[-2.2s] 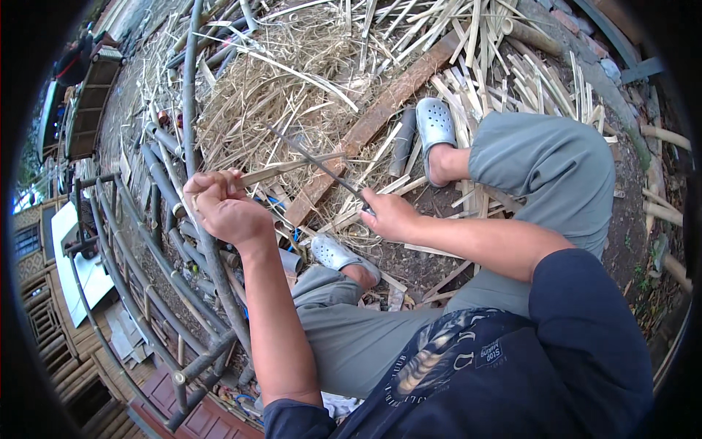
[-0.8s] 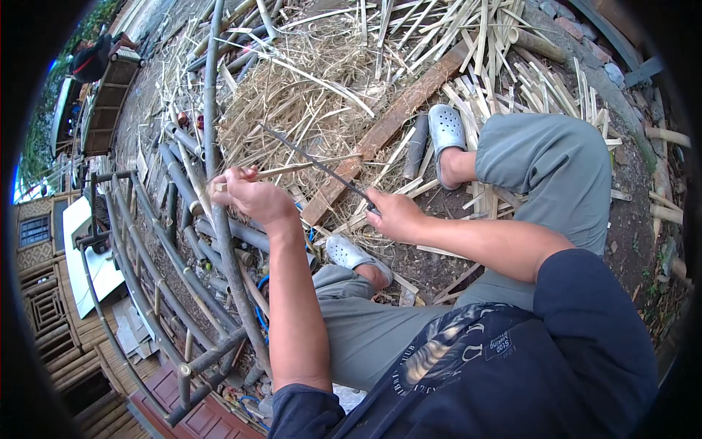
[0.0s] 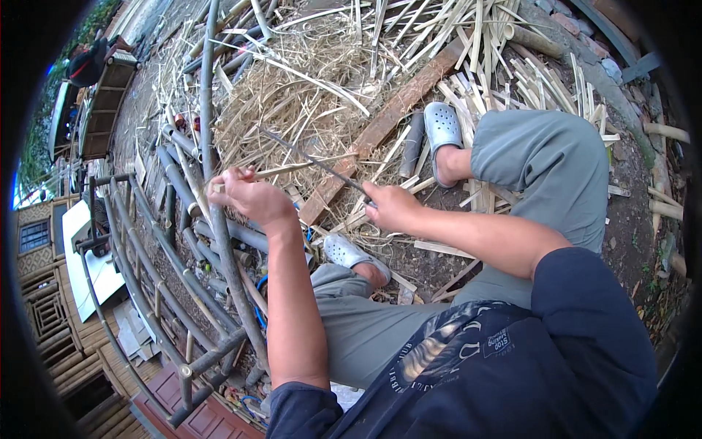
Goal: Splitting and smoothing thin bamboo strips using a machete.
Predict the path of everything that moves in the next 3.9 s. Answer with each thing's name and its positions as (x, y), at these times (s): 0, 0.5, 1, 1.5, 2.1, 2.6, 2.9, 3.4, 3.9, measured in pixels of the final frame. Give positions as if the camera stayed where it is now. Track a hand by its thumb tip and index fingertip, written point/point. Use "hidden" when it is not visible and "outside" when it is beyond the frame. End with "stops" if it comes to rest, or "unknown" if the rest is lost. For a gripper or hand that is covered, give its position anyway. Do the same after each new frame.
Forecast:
machete: (327, 169) (368, 173) (380, 178) (357, 173) (353, 175) (350, 171) (373, 177) (365, 172) (350, 174)
left hand: (226, 172)/(229, 176) (233, 172)/(239, 172) (237, 169)/(248, 168) (232, 171)/(239, 173) (231, 175)/(249, 176) (223, 178)/(239, 179) (224, 177)/(243, 176) (227, 176)/(242, 180) (226, 178)/(241, 182)
right hand: (374, 209)/(374, 191) (391, 205)/(392, 190) (402, 209)/(404, 196) (385, 208)/(386, 192) (381, 209)/(381, 192) (383, 208)/(386, 194) (387, 206)/(388, 192) (390, 205)/(393, 193) (384, 207)/(387, 196)

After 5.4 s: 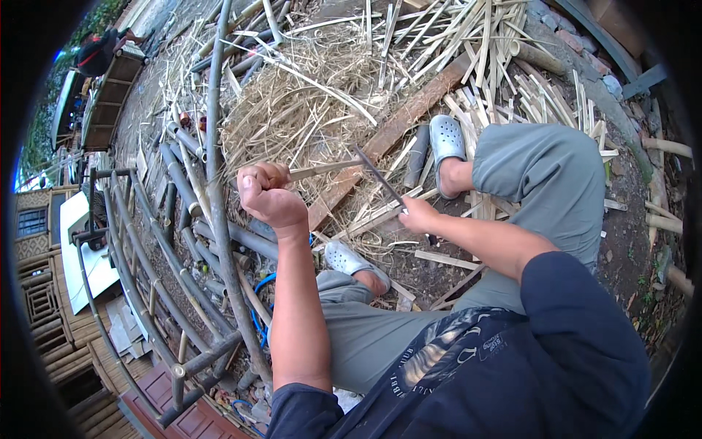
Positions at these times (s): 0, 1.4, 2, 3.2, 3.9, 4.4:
machete: (386, 184) (385, 184) (386, 182) (374, 179) (399, 197) (395, 112)
thin bamboo strip: (309, 171) (295, 172) (300, 168) (295, 159) (247, 170) (339, 137)
left hand: (245, 173)/(262, 185) (246, 161)/(258, 162) (257, 153)/(255, 146) (270, 137)/(274, 134) (197, 159)/(200, 147) (467, 260)/(472, 263)
right hand: (397, 213)/(398, 200) (397, 213)/(403, 204) (405, 210)/(413, 200) (389, 207)/(396, 198) (424, 224)/(426, 212) (396, 119)/(397, 126)

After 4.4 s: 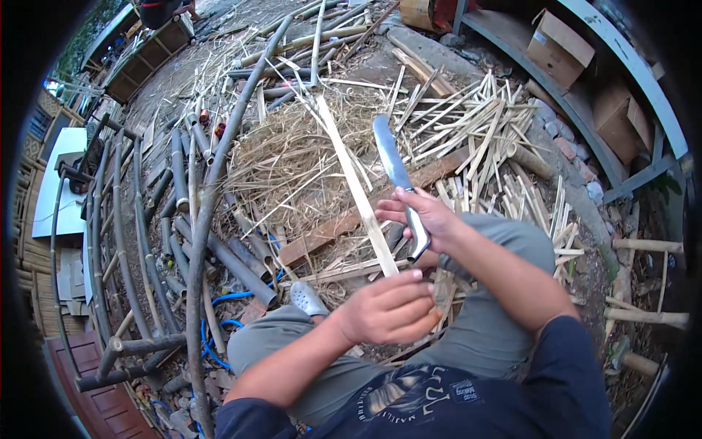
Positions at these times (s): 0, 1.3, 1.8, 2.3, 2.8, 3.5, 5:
machete: (399, 182) (371, 201) (391, 214) (392, 223) (404, 225) (376, 223) (330, 231)
thin bamboo strip: (355, 187) (365, 227) (359, 217) (363, 225) (288, 194) (292, 196) (301, 206)
left hand: (429, 310)/(433, 310) (304, 166)/(309, 166) (309, 174)/(319, 165) (331, 187)/(335, 181) (276, 162)/(275, 158) (268, 155)/(275, 149) (255, 169)/(270, 176)
right hand: (399, 188)/(397, 194) (408, 272)/(406, 252) (410, 266)/(409, 246) (407, 267)/(409, 248) (408, 252)/(411, 244) (388, 260)/(393, 251) (362, 274)/(368, 261)

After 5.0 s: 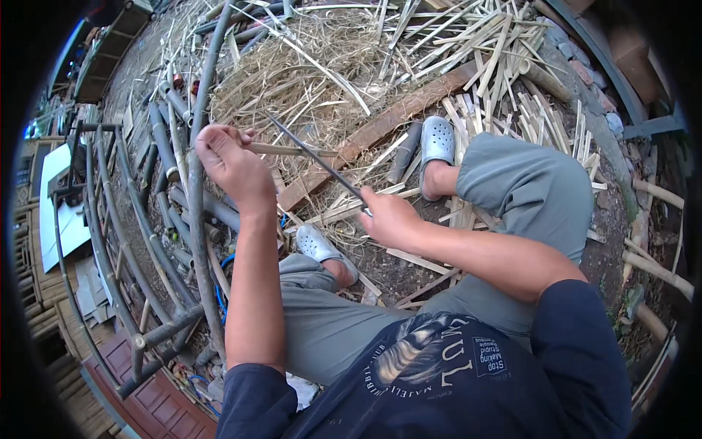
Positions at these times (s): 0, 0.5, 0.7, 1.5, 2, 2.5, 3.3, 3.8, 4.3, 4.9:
machete: (327, 168) (335, 166) (328, 164) (341, 164) (322, 157) (345, 165) (330, 151) (350, 167) (342, 154) (350, 165)
left hand: (214, 121)/(235, 124) (203, 132)/(231, 138) (202, 128)/(230, 136) (210, 134)/(238, 142) (217, 128)/(245, 141) (223, 129)/(252, 138) (228, 120)/(255, 127) (215, 131)/(242, 134) (204, 136)/(236, 144) (205, 131)/(232, 137)
right hand: (369, 212)/(375, 196) (374, 210)/(379, 195) (372, 207)/(378, 193) (371, 196)/(382, 192) (369, 195)/(378, 190) (376, 193)/(386, 190) (370, 188)/(379, 184) (375, 196)/(384, 192) (378, 184)/(388, 183) (384, 188)/(393, 187)

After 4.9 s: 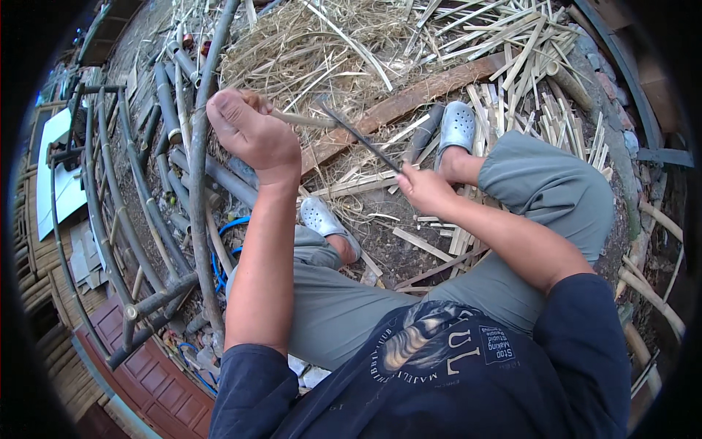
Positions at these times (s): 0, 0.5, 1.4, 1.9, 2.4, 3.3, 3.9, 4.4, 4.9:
machete: (365, 142) (369, 142) (364, 123) (381, 144) (372, 134) (381, 133) (392, 147) (366, 141) (355, 138)
thin bamboo strip: (291, 119) (293, 116) (298, 111) (299, 112) (297, 111) (299, 110) (306, 113) stops
right hand: (399, 170)/(407, 169) (401, 170)/(410, 168) (402, 165)/(410, 163) (404, 169)/(415, 169) (407, 165)/(416, 165) (412, 165)/(423, 166) (407, 168)/(418, 167) (381, 171)/(389, 167) (376, 170)/(386, 169)

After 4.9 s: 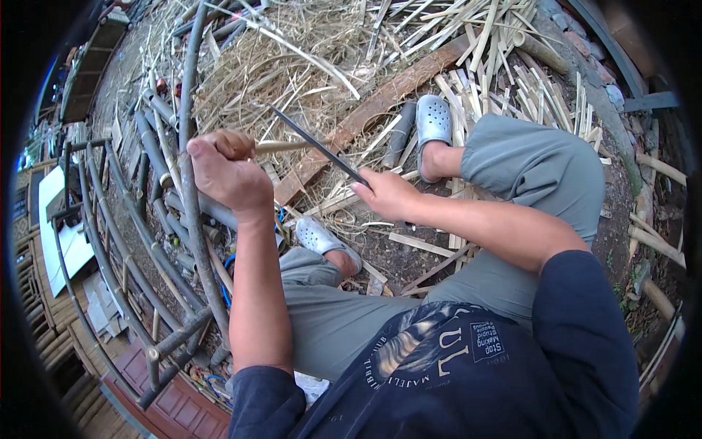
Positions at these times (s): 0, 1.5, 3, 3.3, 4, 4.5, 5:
machete: (329, 155) (340, 157) (343, 144) (368, 160) (348, 150) (342, 130) (334, 114)
thin bamboo strip: (269, 147) (269, 150) (253, 151) stops
left hand: (188, 141)/(228, 150) (182, 147)/(221, 156) (182, 142)/(217, 143) (185, 137)/(197, 111) (178, 134)/(197, 133) (187, 128)/(201, 129) (189, 131)/(204, 133)
right hand: (355, 182)/(366, 179) (362, 185)/(369, 182) (373, 176)/(382, 171) (384, 180)/(395, 180) (372, 187)/(385, 185) (370, 174)/(383, 169) (366, 164)/(379, 157)

